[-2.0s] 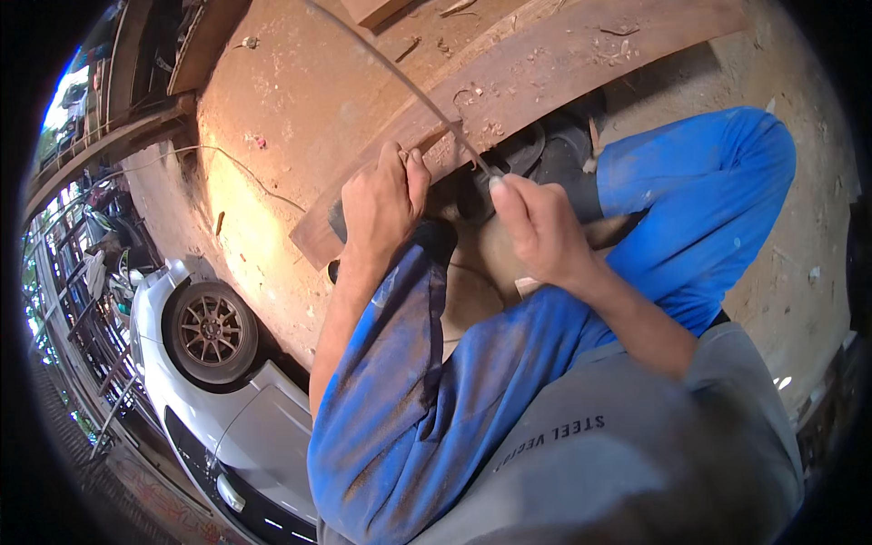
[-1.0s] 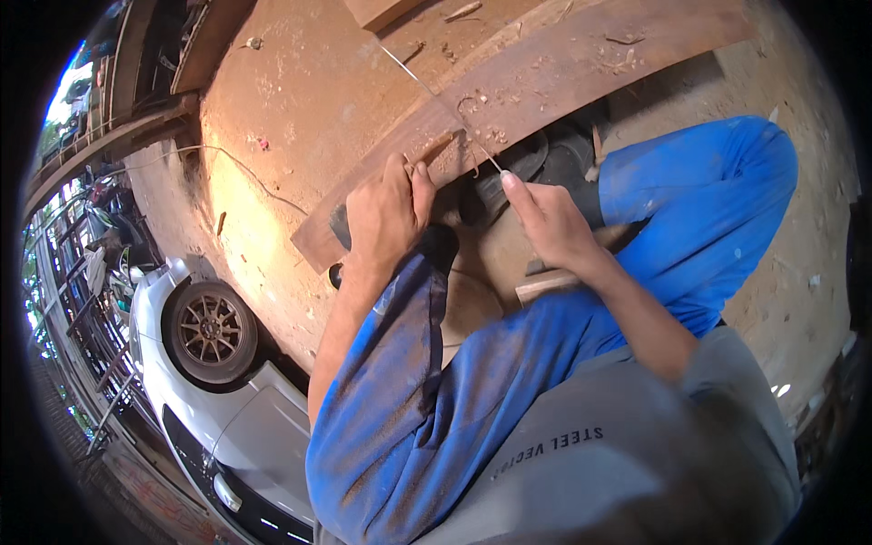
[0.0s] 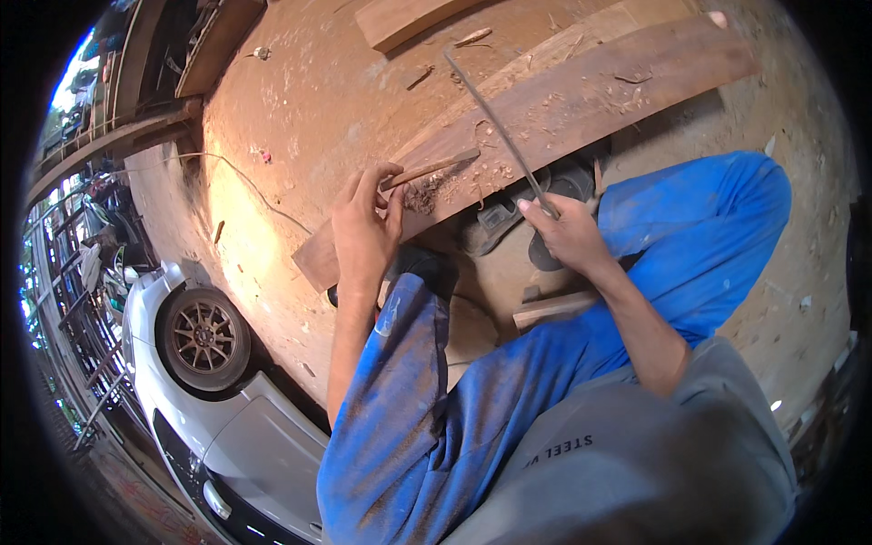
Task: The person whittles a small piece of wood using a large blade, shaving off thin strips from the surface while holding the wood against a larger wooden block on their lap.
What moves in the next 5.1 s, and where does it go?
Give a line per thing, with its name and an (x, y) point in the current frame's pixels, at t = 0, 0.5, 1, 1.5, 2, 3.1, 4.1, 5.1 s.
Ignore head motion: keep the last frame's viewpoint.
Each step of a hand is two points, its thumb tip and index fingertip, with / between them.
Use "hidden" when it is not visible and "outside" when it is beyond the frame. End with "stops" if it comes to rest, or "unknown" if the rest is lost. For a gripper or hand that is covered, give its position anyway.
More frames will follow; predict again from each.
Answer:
long-bladed machete: (512, 147) (502, 158) (498, 152) (493, 147) (488, 157) (465, 202) (460, 203) (468, 186)
small pointed wooden stick: (428, 169) (445, 166) (444, 171) (392, 191) (434, 188) (441, 206) (439, 213) (449, 209)
left hand: (402, 185)/(394, 168) (430, 191)/(416, 176) (436, 188)/(431, 187) (348, 193)/(357, 203) (426, 177)/(409, 191) (434, 198)/(421, 213) (447, 220)/(428, 234) (450, 225)/(428, 237)
right hand: (524, 205)/(535, 223) (505, 206)/(527, 238) (503, 208)/(522, 227) (503, 203)/(519, 217) (514, 202)/(516, 239) (498, 244)/(508, 246) (490, 238)/(507, 250) (501, 225)/(518, 243)

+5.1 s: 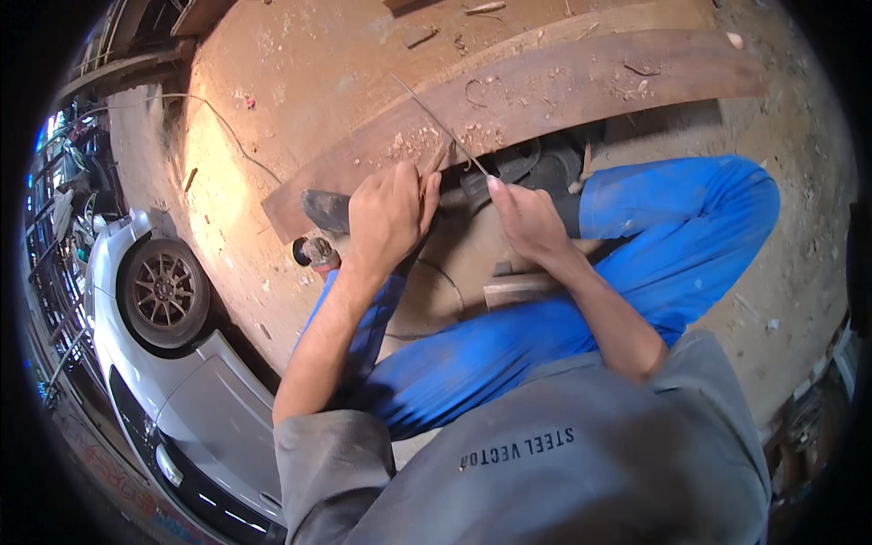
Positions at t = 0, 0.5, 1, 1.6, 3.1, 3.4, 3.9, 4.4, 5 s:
long-bladed machete: (456, 142) (460, 147) (433, 140) (446, 141) (464, 114) (513, 103) (555, 102) (475, 137) (445, 139)
small pointed wooden stick: (435, 161) (432, 167) (432, 164) (429, 162) (421, 152) (396, 125) (398, 119) (417, 122) (410, 124)
left hand: (433, 178)/(409, 187) (438, 180)/(412, 192) (437, 182)/(413, 191) (434, 179)/(410, 188) (417, 171)/(391, 177) (398, 137)/(368, 136) (371, 131)/(365, 121) (404, 128)/(385, 111) (396, 127)/(379, 116)
right hand: (486, 184)/(500, 208) (488, 184)/(502, 205) (480, 195)/(491, 212) (487, 190)/(500, 209) (503, 173)/(509, 208) (523, 163)/(537, 188) (557, 160)/(557, 180) (516, 188)/(509, 202) (478, 177)/(494, 191)

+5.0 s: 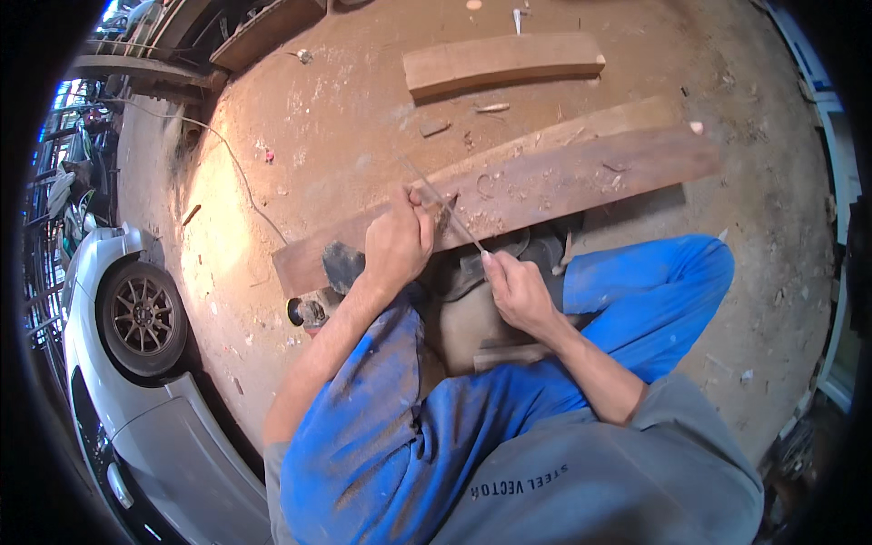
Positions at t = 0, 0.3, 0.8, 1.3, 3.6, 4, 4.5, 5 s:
long-bladed machete: (459, 223) (451, 218) (445, 212) (459, 196) (463, 201) (459, 194) (462, 207) (455, 211)
left hand: (421, 208)/(409, 196) (417, 207)/(401, 195) (412, 203)/(397, 191) (413, 197)/(400, 186) (441, 213)/(428, 207) (430, 227)/(421, 221) stops
right hand: (485, 257)/(495, 270) (481, 261)/(495, 275) (476, 259)/(484, 273) (486, 250)/(496, 269) (491, 230)/(501, 249) (493, 242)/(503, 267) (489, 248)/(498, 267) (484, 244)/(497, 269)

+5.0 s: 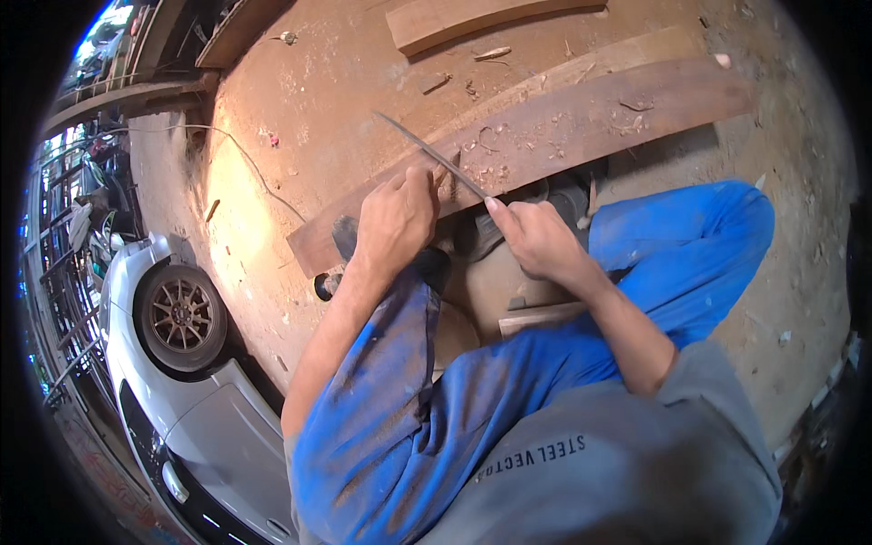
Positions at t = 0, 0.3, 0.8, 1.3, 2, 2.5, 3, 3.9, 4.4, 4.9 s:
long-bladed machete: (455, 172) (464, 155) (477, 158) (542, 170) (487, 202) (468, 161) (461, 143) (479, 180) (453, 184) (443, 175)
small pointed wooden stick: (439, 174) (443, 170) (444, 168) (418, 171) (448, 181) (444, 185) stops
left hand: (431, 188)/(421, 185) (433, 182)/(421, 179) (434, 195)/(417, 183) (424, 180)/(408, 167) (439, 192)/(431, 188) (441, 198)/(432, 193) (434, 203)/(426, 199) (429, 199)/(417, 199) (432, 208)/(422, 205) (435, 204)/(422, 203)
right hand: (491, 205)/(510, 229) (496, 198)/(513, 224) (507, 197)/(522, 226) (561, 245)/(558, 234) (512, 242)/(514, 254) (491, 222)/(501, 238) (495, 198)/(494, 237) (496, 217)/(507, 232) (485, 230)/(503, 247) (487, 228)/(502, 245)

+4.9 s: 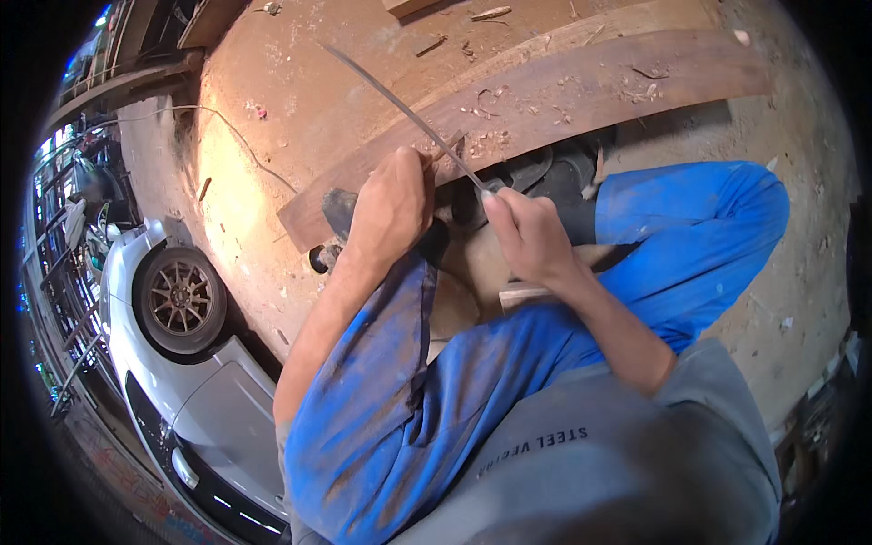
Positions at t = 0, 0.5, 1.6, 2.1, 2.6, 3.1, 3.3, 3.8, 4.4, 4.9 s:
long-bladed machete: (439, 142) (437, 131) (446, 142) (459, 143) (453, 146) (469, 139) (446, 153) (439, 145) (468, 139) (509, 96)
right hand: (487, 198)/(504, 217) (484, 183)/(501, 208) (482, 183)/(502, 205) (492, 185)/(510, 207) (482, 191)/(500, 215) (485, 179)/(502, 201) (481, 183)/(497, 208) (479, 193)/(499, 213) (494, 178)/(512, 205) (524, 147)/(538, 180)

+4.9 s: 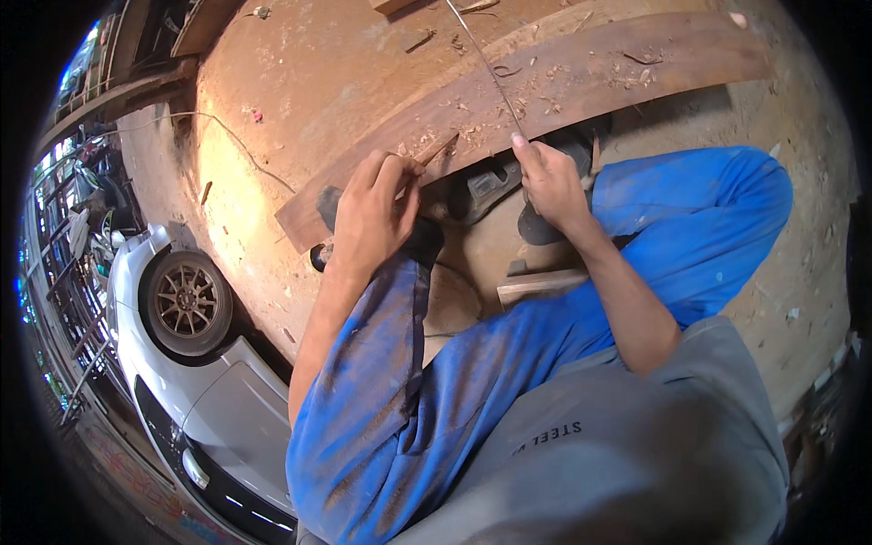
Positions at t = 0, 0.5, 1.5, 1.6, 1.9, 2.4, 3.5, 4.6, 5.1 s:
long-bladed machete: (499, 89) (477, 112) (483, 111) (483, 110) (494, 110) (494, 117) (443, 108) (460, 109) (447, 139)
small pointed wooden stick: (426, 159) (414, 148) (409, 89) (403, 89) (388, 106) (418, 121) (418, 132) (424, 131) (419, 136)
left hand: (417, 185)/(411, 170) (402, 170)/(389, 156) (387, 105)/(383, 86) (386, 101)/(380, 82) (372, 116)/(360, 101) (415, 128)/(395, 122) (419, 145)/(395, 137) (420, 145)/(397, 143) (416, 145)/(395, 145)
right hand: (515, 140)/(532, 173) (495, 157)/(514, 177) (501, 161)/(509, 177) (502, 161)/(509, 176) (498, 160)/(506, 177) (495, 163)/(507, 192) (480, 187)/(490, 204) (485, 193)/(499, 214) (476, 191)/(494, 207)

